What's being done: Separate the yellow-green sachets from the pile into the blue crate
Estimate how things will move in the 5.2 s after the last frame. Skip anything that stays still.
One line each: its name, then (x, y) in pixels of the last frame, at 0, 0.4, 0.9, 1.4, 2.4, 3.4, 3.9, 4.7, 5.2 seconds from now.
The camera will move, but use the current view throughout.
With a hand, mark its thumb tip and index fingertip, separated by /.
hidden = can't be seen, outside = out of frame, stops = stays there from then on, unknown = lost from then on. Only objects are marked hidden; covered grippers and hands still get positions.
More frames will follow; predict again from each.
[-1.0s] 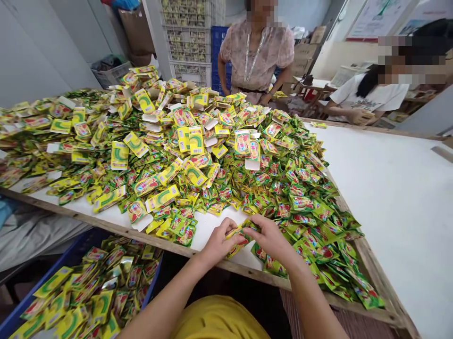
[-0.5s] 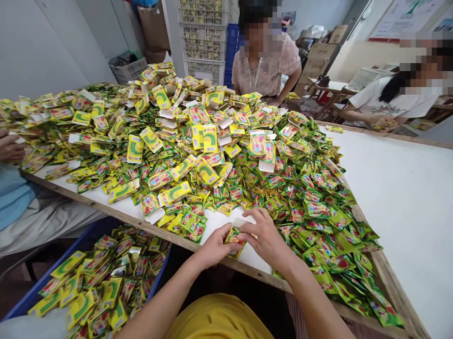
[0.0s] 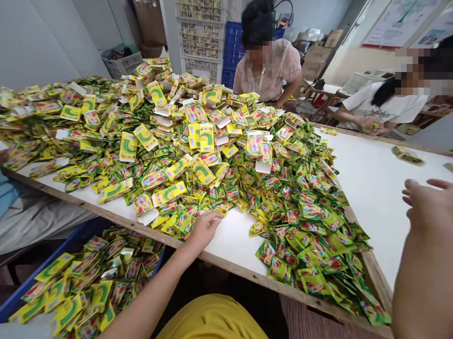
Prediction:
yellow-green snack box: (408, 155) (442, 158) stops
yellow-green snack box: (203, 172) (203, 172) (203, 172) (203, 172) (203, 172) (204, 170) (188, 167) (247, 248) (252, 248)
small bunch of green sachets: hidden (252, 231) (242, 241) (248, 242) (236, 232) (244, 249) (242, 252) hidden hidden
left hand: (220, 218)/(224, 216) (229, 238)/(234, 227) (246, 234)/(241, 236) (224, 210)/(223, 203) (238, 228)/(230, 226) (208, 178)/(204, 166) (201, 168)/(194, 164) (257, 257)/(250, 251) (254, 260)/(251, 239)
right hand: (390, 177)/(413, 173) (254, 232)/(254, 233) (242, 240)/(243, 230) (245, 246)/(242, 240) (235, 238)/(241, 240) (249, 250)/(242, 245) (242, 255)/(238, 252) (259, 249)/(251, 249) (255, 247)/(252, 254)

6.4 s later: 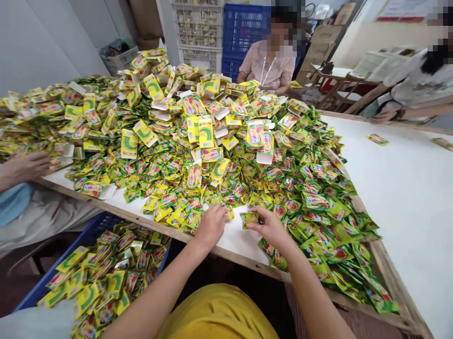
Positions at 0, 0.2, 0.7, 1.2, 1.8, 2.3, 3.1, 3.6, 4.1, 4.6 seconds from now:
yellow-green snack box: (194, 175) (194, 175) (194, 175) (194, 175) (194, 175) (193, 178) (248, 230) (254, 229) (385, 148) (425, 147)
small bunch of green sachets: (249, 219) (235, 219) (231, 219) (236, 222) (238, 224) (240, 251) hidden hidden hidden hidden
left hand: (226, 217)/(230, 214) (227, 235)/(233, 237) (225, 237)/(230, 236) (223, 234)/(229, 231) (233, 227)/(232, 222) (197, 182)/(189, 180) (244, 238)/(244, 223) (249, 245)/(248, 231) (189, 213)/(192, 211) (215, 225)/(213, 211)
right hand: (246, 222)/(249, 216) (236, 219)/(242, 219) (234, 224)/(236, 218) (237, 224)/(238, 213) (239, 230)/(240, 215) (247, 251)/(242, 254) (261, 229)/(255, 227) (260, 223)/(260, 227) (228, 203)/(226, 199) (242, 232)/(239, 221)

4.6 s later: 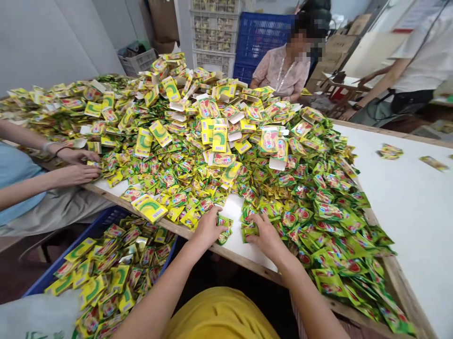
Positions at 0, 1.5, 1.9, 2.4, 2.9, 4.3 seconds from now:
small bunch of green sachets: (249, 229) (259, 244) (262, 248) (269, 247) (291, 246) hidden
left hand: (226, 227)/(224, 213) (259, 186)/(254, 174) (297, 195)/(285, 177) (270, 200)/(278, 187) (256, 212)/(260, 203) (267, 221)/(267, 217)
right hand: (251, 237)/(250, 225) (257, 249)/(255, 246) (259, 249)/(262, 251) (265, 250)/(265, 248) (287, 235)/(288, 235) (266, 220)/(270, 213)

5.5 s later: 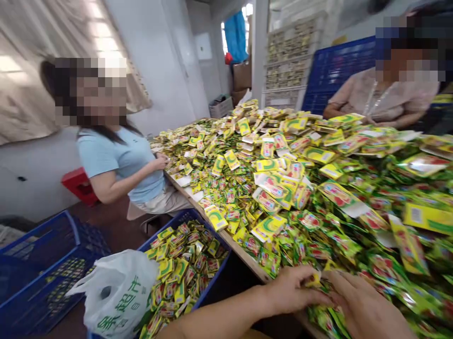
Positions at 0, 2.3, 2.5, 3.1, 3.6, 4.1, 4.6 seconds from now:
yellow-green snack box: (314, 280) (331, 304) (331, 278) (330, 295) (330, 311) (328, 309) (335, 311)
left hand: (336, 302)/(327, 292) (328, 287)/(325, 279) (327, 281)/(324, 275) (337, 298)/(330, 278) (326, 304)/(335, 293) (324, 304)/(340, 299) (324, 305)/(338, 299)
right hand: (338, 291)/(321, 280) (346, 309)/(346, 288) unknown

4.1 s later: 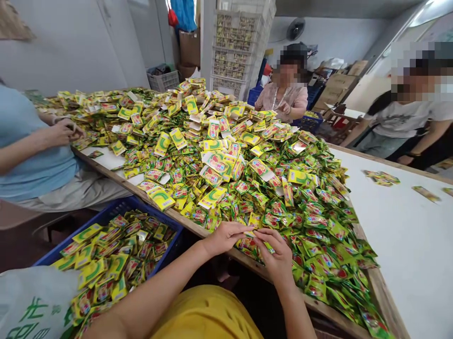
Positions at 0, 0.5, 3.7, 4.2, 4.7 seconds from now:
yellow-green snack box: (249, 237) (253, 237) hidden (241, 183) hidden

